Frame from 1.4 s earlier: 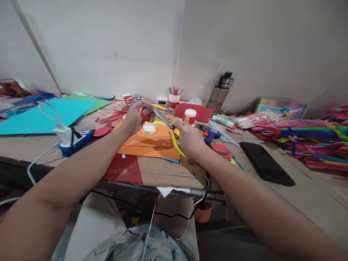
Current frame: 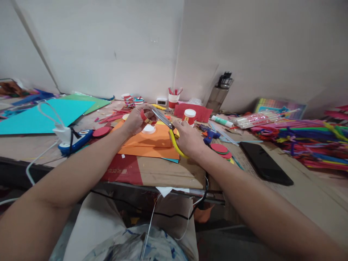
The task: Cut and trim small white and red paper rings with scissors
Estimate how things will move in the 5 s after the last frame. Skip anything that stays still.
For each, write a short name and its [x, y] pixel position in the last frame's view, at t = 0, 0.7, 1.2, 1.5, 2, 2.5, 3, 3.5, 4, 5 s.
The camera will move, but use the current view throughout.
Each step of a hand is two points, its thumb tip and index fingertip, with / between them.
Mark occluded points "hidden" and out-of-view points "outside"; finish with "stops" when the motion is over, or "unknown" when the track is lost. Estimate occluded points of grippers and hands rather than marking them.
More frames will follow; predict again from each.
left hand: [157, 113]/[153, 113] [155, 109]/[151, 111] [159, 113]/[154, 114] [158, 112]/[153, 116] [154, 106]/[149, 109] [156, 108]/[151, 111] [155, 108]/[152, 110] [158, 114]/[154, 115] [158, 114]/[155, 116] [157, 111]/[152, 113]

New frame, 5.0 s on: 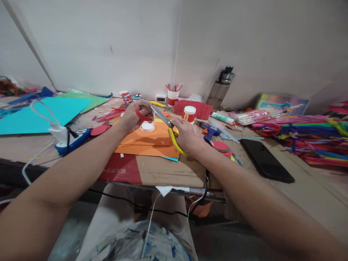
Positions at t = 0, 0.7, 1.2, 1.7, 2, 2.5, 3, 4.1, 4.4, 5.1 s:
scissors with yellow and red handles: [169, 124] [169, 124] [170, 123] [180, 119] [180, 121] [179, 121] [181, 119] [185, 115] [185, 114] [194, 112]
red and white paper ring: [145, 112] [146, 115] [147, 114] [158, 120] [152, 117] [132, 117] [125, 128] stops
left hand: [155, 109]/[150, 110] [157, 112]/[153, 114] [157, 112]/[152, 114] [156, 119]/[152, 116] [151, 111]/[147, 114] [135, 116]/[133, 116] [143, 108]/[143, 108] unknown
right hand: [174, 131]/[171, 124] [172, 130]/[169, 124] [172, 128]/[169, 123] [173, 117]/[175, 124] [179, 112]/[174, 125] [176, 113]/[173, 125] [174, 120]/[180, 120] [177, 121]/[182, 120] [178, 121]/[182, 120] [186, 111]/[188, 114]

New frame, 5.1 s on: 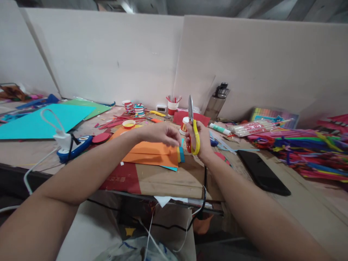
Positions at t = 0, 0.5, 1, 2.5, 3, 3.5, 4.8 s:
scissors with yellow and red handles: [192, 123] [188, 124] [187, 125] [188, 126] [183, 127] [181, 129] [196, 125]
red and white paper ring: [129, 124] [129, 124] [129, 124] hidden hidden [158, 110] [184, 134]
left hand: [174, 149]/[176, 150] [159, 134]/[160, 135] [159, 134]/[159, 135] [146, 116]/[142, 119] [135, 124]/[133, 123] [155, 109]/[151, 112] [185, 149]/[186, 145]
right hand: [185, 122]/[187, 125] [179, 127]/[184, 127] [179, 127]/[183, 127] [180, 126]/[184, 129] [176, 133]/[178, 129] [174, 133]/[178, 123] [189, 125]/[190, 123]

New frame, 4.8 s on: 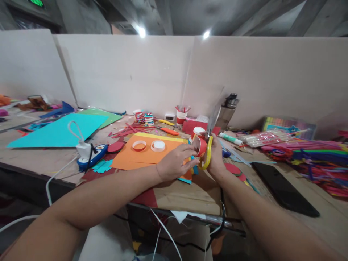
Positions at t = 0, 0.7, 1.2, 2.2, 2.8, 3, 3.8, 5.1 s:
scissors with yellow and red handles: [209, 138] [194, 140] [192, 141] [185, 145] stops
red and white paper ring: [199, 146] [190, 151] [171, 136] [168, 134] stops
left hand: [200, 162]/[200, 158] [185, 146]/[184, 146] [177, 131]/[173, 133] [172, 127]/[168, 128] [170, 127]/[164, 126] [174, 130]/[166, 128] [173, 129]/[166, 128] [172, 126]/[168, 128]
right hand: [203, 137]/[203, 135] [189, 148]/[186, 138] [184, 147]/[184, 142] [186, 152]/[182, 150] stops

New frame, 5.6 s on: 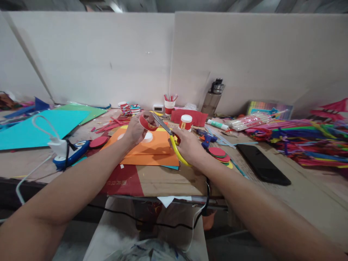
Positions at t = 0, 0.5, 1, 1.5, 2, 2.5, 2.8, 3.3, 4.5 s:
left hand: [157, 116]/[154, 118] [159, 117]/[154, 120] [157, 118]/[155, 122] [158, 117]/[153, 119] [158, 117]/[153, 121] [154, 113]/[150, 116] [159, 119]/[153, 121] [158, 117]/[152, 123] [152, 111]/[148, 113]

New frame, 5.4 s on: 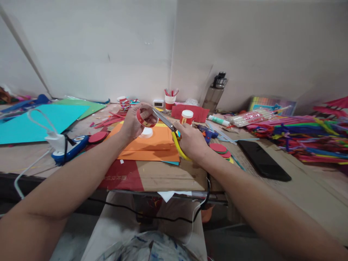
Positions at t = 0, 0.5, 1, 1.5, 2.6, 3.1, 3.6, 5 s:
left hand: [154, 106]/[150, 112] [155, 106]/[151, 111] [158, 110]/[154, 113] [159, 110]/[152, 116] [159, 113]/[153, 117] [156, 109]/[151, 111] [157, 111]/[153, 114] [158, 112]/[153, 117]

